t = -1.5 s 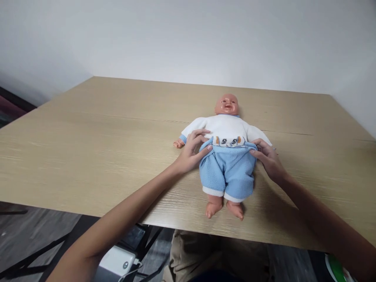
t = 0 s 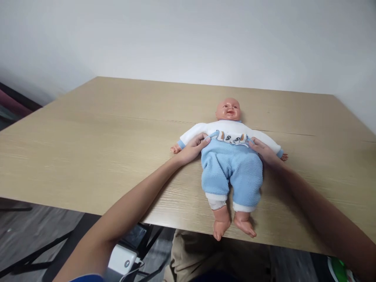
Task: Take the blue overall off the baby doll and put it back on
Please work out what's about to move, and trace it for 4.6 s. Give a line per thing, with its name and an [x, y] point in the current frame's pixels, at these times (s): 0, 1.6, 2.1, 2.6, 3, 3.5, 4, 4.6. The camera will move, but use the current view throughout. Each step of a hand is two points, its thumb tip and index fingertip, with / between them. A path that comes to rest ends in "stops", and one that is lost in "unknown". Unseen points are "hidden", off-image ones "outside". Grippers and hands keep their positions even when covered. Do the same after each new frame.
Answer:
left hand: [212, 139]/[208, 145] [213, 145]/[209, 146] [206, 142]/[209, 141] [208, 144]/[206, 143] [205, 144]/[204, 142] [206, 134]/[204, 135] [204, 133]/[202, 133] [203, 136]/[202, 138]
right hand: [248, 142]/[245, 145] [249, 149]/[246, 142] [250, 151]/[251, 146] [251, 158]/[255, 151] [249, 157]/[254, 150] [260, 142]/[260, 143] [223, 105]/[225, 116] [198, 125]/[194, 122]

